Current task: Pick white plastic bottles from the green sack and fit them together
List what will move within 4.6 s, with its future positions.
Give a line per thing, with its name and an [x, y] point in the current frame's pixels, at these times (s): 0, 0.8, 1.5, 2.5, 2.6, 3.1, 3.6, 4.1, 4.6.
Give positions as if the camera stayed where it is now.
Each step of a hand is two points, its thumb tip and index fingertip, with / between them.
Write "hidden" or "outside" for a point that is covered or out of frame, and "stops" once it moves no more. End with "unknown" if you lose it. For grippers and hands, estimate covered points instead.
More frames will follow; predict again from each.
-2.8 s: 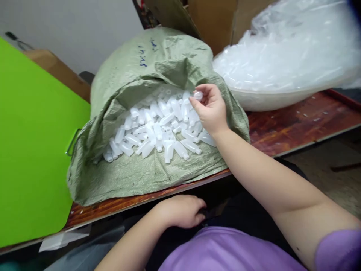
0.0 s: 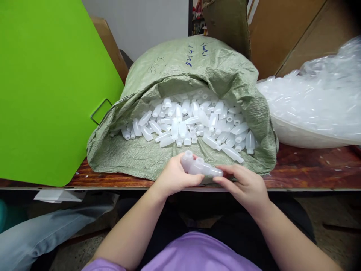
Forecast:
small clear plastic cap: [217, 173] [199, 169] [186, 167] hidden hidden hidden hidden hidden hidden
handful of white plastic bottles: [195, 165] [179, 166] [169, 169] [202, 212] [206, 215] [201, 206] stops
small clear plastic cap: hidden hidden hidden [227, 203] [229, 202] [226, 212] [218, 219] [219, 210] [217, 207]
left hand: [205, 179]/[198, 163] [189, 176]/[182, 162] [174, 175]/[171, 161] [200, 232]/[205, 209] [207, 238]/[212, 219] [212, 216]/[210, 204] [209, 223]/[208, 215] [209, 213]/[211, 203] [206, 215]/[209, 202]
right hand: [217, 176]/[216, 174] [199, 176]/[198, 163] [190, 152]/[190, 154] [226, 204]/[219, 200] [226, 205]/[220, 197] [225, 219]/[219, 205] [223, 226]/[209, 211] [222, 209]/[215, 210] [217, 217]/[214, 203]

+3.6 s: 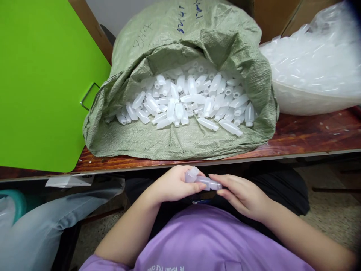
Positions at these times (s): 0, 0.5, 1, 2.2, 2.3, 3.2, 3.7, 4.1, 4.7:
handful of white plastic bottles: [197, 178] [201, 178] [199, 179] hidden hidden [184, 170] [187, 185] [197, 189] [197, 190]
small clear plastic cap: [216, 185] [218, 179] [215, 176] hidden hidden hidden hidden hidden hidden
small clear plastic cap: hidden hidden hidden hidden hidden [197, 122] [203, 180] [212, 189] [210, 189]
left hand: [208, 189]/[207, 184] [208, 182]/[209, 173] [205, 183]/[208, 172] [199, 175]/[200, 170] [199, 170]/[201, 167] [189, 176]/[191, 161] [194, 176]/[195, 188] [206, 174]/[201, 198] [204, 176]/[201, 196]
right hand: [221, 190]/[208, 179] [220, 178]/[213, 179] [215, 184]/[212, 173] [217, 166]/[213, 163] [216, 141]/[213, 139] [193, 129]/[191, 120] [211, 184]/[200, 183] [210, 195]/[209, 191] [210, 189]/[209, 191]

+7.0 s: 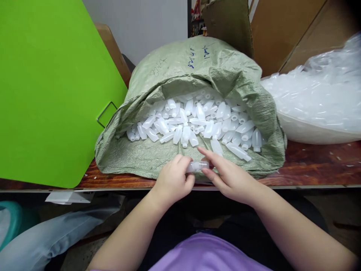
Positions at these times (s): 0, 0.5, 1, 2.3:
white plastic bottle: [193, 167] [197, 183] [196, 190] hidden
small clear plastic cap: [205, 166] [208, 184] [204, 190] hidden
left hand: [188, 174]/[192, 165] [197, 193]/[197, 192] [193, 200]/[194, 199] [178, 155]/[186, 147]
right hand: [203, 172]/[195, 153] [207, 190]/[203, 182] [210, 199]/[202, 191] [198, 148]/[195, 141]

